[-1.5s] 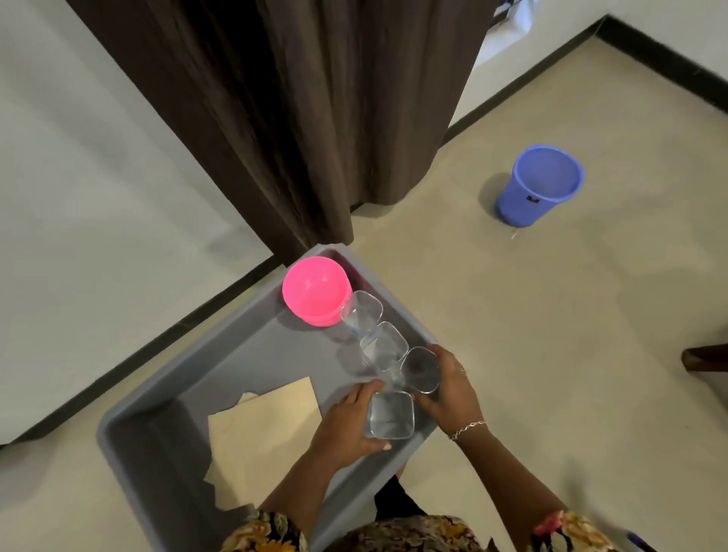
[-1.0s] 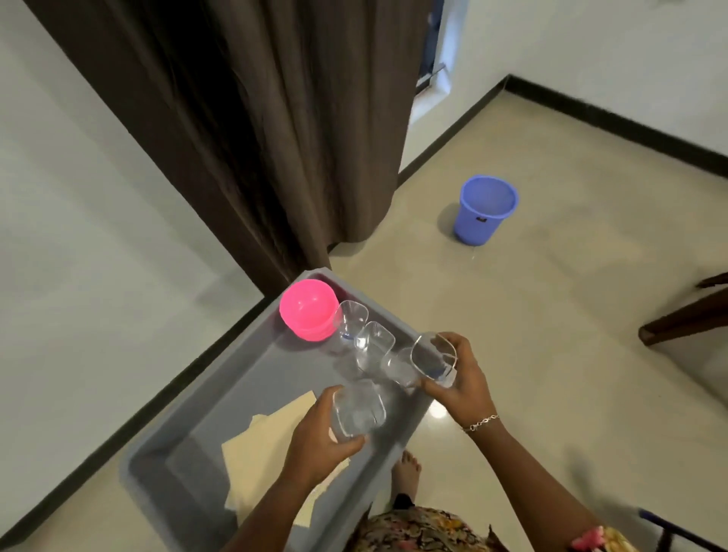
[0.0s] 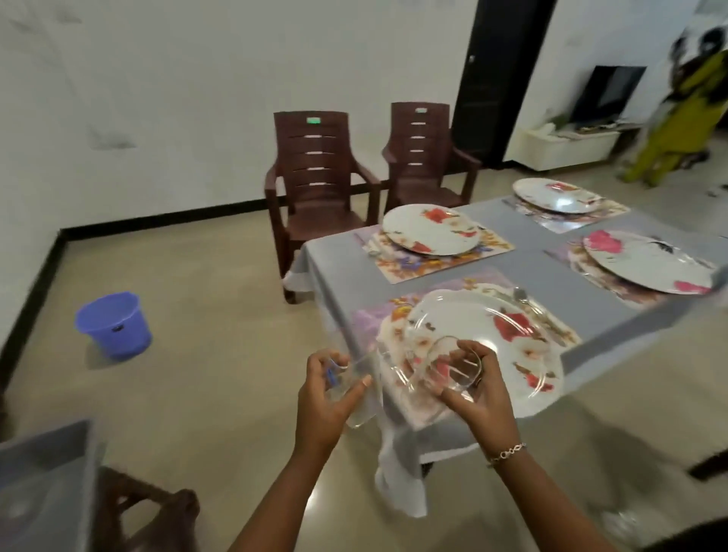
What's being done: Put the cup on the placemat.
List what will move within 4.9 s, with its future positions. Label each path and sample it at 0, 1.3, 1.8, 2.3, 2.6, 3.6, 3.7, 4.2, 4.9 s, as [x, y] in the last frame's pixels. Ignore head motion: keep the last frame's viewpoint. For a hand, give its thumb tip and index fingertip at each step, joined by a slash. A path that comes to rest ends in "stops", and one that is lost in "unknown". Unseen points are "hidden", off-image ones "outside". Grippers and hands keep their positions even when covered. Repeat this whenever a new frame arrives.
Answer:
clear glass cup: [444, 366] [503, 250] [503, 261] stops
clear glass cup: [353, 385] [470, 242] [497, 249] [648, 238] [696, 237] [638, 213] [633, 215] [643, 214] hidden
left hand: [368, 383]/[345, 365] [486, 249]/[464, 246] [516, 259]/[493, 253] [666, 244]/[636, 240] [727, 237]/[685, 233] [659, 219]/[621, 225] [660, 217]/[620, 221] [657, 223]/[616, 226] [648, 319]/[589, 340]
right hand: [431, 395]/[452, 347] [490, 256]/[508, 243] [501, 264]/[517, 242] [645, 267]/[645, 241] [681, 256]/[692, 237] [632, 220]/[639, 208] [629, 222]/[634, 210] [647, 224]/[657, 205] [595, 307]/[586, 287]

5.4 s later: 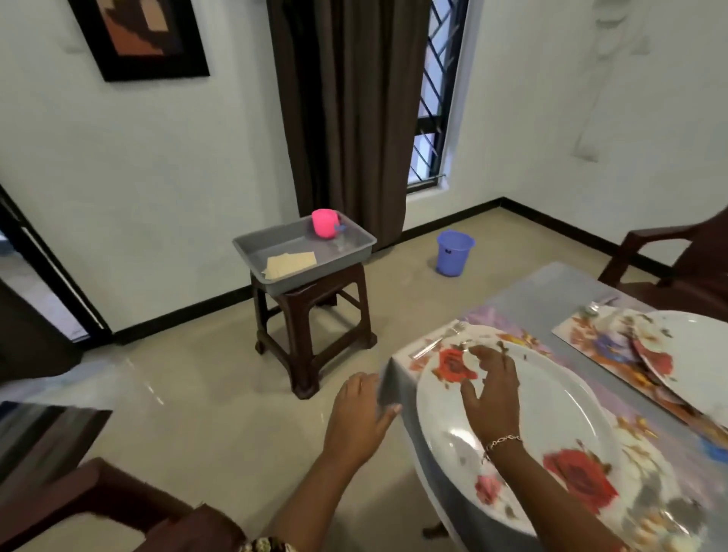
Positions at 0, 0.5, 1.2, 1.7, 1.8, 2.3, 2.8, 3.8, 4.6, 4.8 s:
clear glass cup: hidden [347, 238] [347, 238] [347, 238] [347, 238] [349, 239] [366, 219] [531, 187] [679, 220] [714, 239]
clear glass cup: hidden [342, 232] [342, 232] [342, 232] [342, 232] [342, 232] [347, 233] [499, 183] [681, 207] [723, 228]
left hand: [399, 397]/[380, 366] [348, 314]/[339, 302] [317, 236]/[314, 232] [326, 222]/[320, 221] [325, 225]/[320, 224] [331, 237]/[327, 234] [351, 230]/[336, 228] [504, 181]/[498, 172] [671, 208]/[689, 199] [704, 229]/outside
right hand: [462, 373]/[473, 350] [389, 313]/[394, 293] [348, 244]/[354, 230] [351, 232]/[361, 225] [349, 234]/[360, 228] [339, 240]/[354, 235] [358, 221]/[370, 214] [517, 188]/[540, 184] [663, 218]/[695, 221] [698, 238]/outside

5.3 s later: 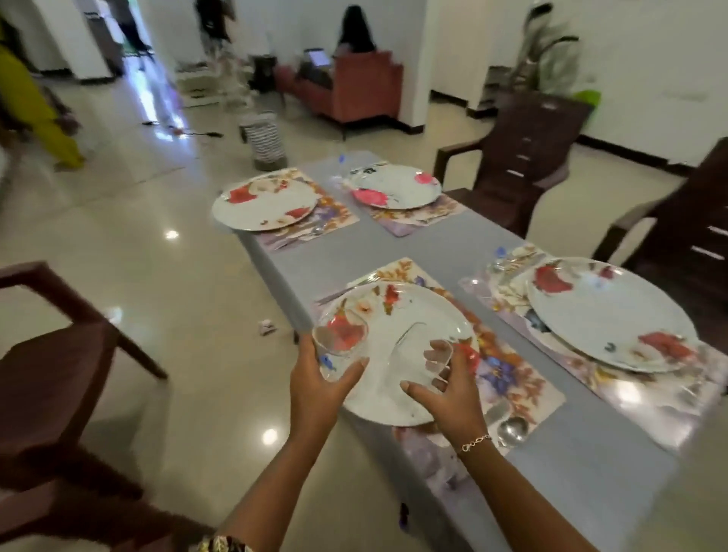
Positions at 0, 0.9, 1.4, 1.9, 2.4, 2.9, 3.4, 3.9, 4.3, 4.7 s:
clear glass cup: [417, 355] [569, 375] [553, 359] stops
clear glass cup: [340, 343] [416, 269] [410, 267] [328, 231] [268, 183] [330, 178] [329, 181] [315, 180] hidden hidden
left hand: [369, 360]/[337, 324] [431, 298]/[424, 272] [426, 297]/[418, 267] [342, 252]/[345, 238] [275, 200]/[279, 177] [292, 185]/[295, 171] [302, 186]/[309, 175] [300, 196]/[323, 202] [303, 251]/[359, 277] [360, 478]/[428, 494]
right hand: [398, 384]/[429, 342] [533, 364]/[581, 377] [510, 363]/[572, 374] [326, 274]/[355, 239] [268, 209]/[298, 194] [329, 200]/[356, 191] [330, 206]/[359, 197] [328, 234]/[349, 220] [333, 318]/[354, 311] [355, 520]/[402, 524]

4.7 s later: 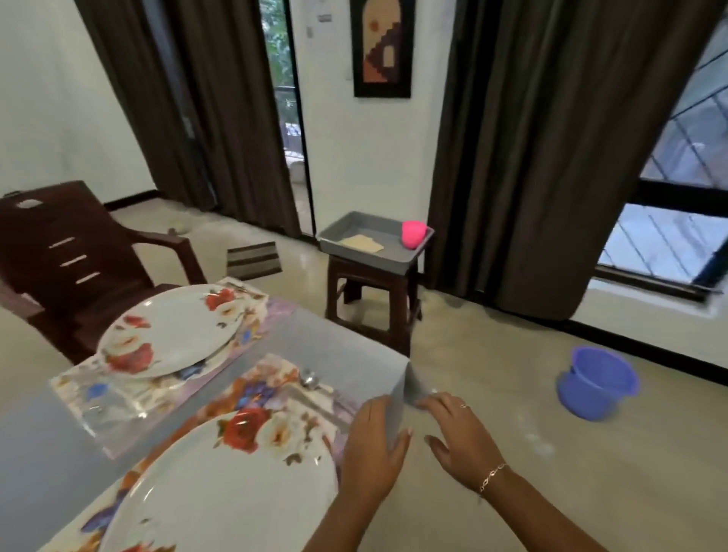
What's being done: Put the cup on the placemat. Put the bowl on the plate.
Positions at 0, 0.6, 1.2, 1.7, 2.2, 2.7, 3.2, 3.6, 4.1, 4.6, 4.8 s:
pink plastic bowl: [414, 233] [414, 233] [414, 233] [414, 233] [413, 233] [408, 235] [372, 203] [339, 214] [280, 213] [210, 217] [179, 217]
pink plastic bowl: hidden hidden hidden hidden hidden hidden hidden [354, 211] [291, 230] [200, 226] [173, 224]
left hand: [421, 418]/[392, 397] [423, 267]/[410, 262] [429, 226]/[418, 228] [408, 218]/[398, 221] [403, 223]/[403, 234] [395, 224]/[401, 235] [373, 188]/[374, 204] [353, 196]/[341, 220] [297, 219]/[280, 246] [208, 210]/[189, 245] [181, 206]/[162, 245]
right hand: [427, 455]/[414, 412] [448, 289]/[441, 277] [453, 233]/[446, 224] [430, 216]/[427, 210] [419, 227]/[423, 223] [415, 227]/[412, 228] [370, 185]/[366, 190] [338, 197]/[338, 198] [288, 201]/[285, 202] [215, 208]/[214, 209] [183, 208]/[181, 209]

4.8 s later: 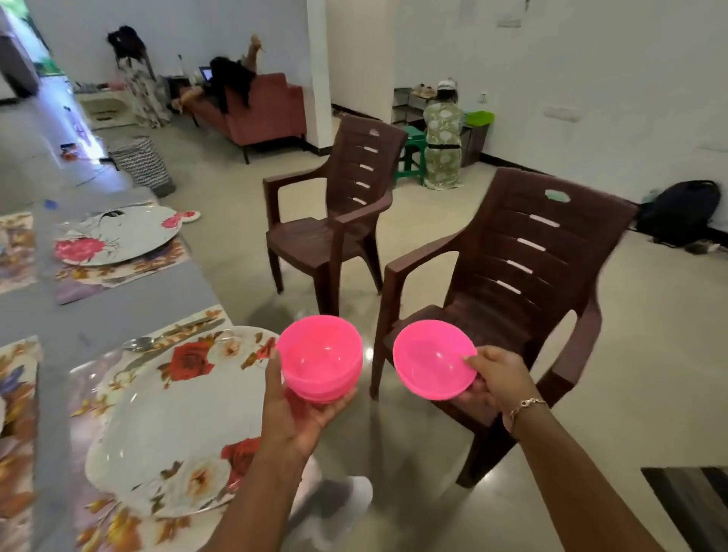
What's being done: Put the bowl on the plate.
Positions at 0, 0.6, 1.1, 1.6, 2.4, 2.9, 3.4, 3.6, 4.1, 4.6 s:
pink plastic bowl: [435, 360] [316, 284] [206, 331] [156, 386] stops
pink plastic bowl: [320, 354] [235, 282] [119, 369] [145, 409] [185, 244] [118, 210] [95, 202] [93, 216] [88, 215] [83, 214]
pink plastic bowl: hidden hidden hidden hidden hidden [129, 233] [88, 229] [84, 217] [92, 179] [112, 151]
left hand: [287, 355]/[317, 348] [203, 283]/[228, 292] [83, 378]/[103, 386] [148, 386]/[118, 444] [161, 251]/[179, 254] [98, 231]/[113, 231] [65, 231]/[77, 236] [65, 221]/[74, 221] [76, 177]/[83, 184] [94, 150]/[104, 153]
right hand: [465, 360]/[458, 359] [334, 276]/[331, 273] [224, 312]/[218, 311] [177, 366]/[176, 364] [193, 233]/[185, 231] [125, 195]/[117, 201] [108, 192]/[98, 194] [104, 204]/[96, 206] [99, 172]/[103, 179] [127, 148]/[117, 148]

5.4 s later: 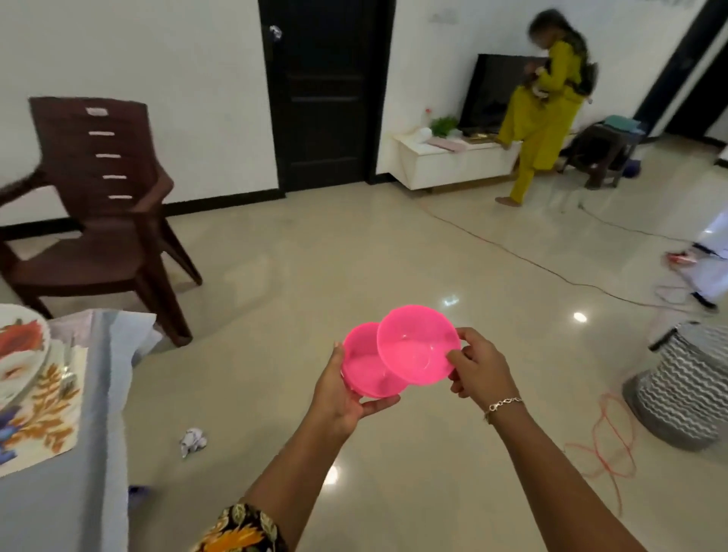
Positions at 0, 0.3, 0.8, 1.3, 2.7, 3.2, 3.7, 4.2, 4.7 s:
pink plastic bowl: [419, 344] [362, 294] [208, 218] [89, 202] outside outside outside hidden hidden
pink plastic bowl: [369, 362] [317, 313] [176, 242] [53, 227] outside outside outside outside outside
left hand: [345, 342]/[366, 349] [293, 302]/[310, 308] [152, 235]/[173, 243] [24, 225]/[44, 230] outside outside outside outside outside
right hand: [455, 356]/[444, 336] [392, 289]/[381, 279] [229, 206]/[218, 200] [107, 188]/[95, 185] outside outside outside outside outside

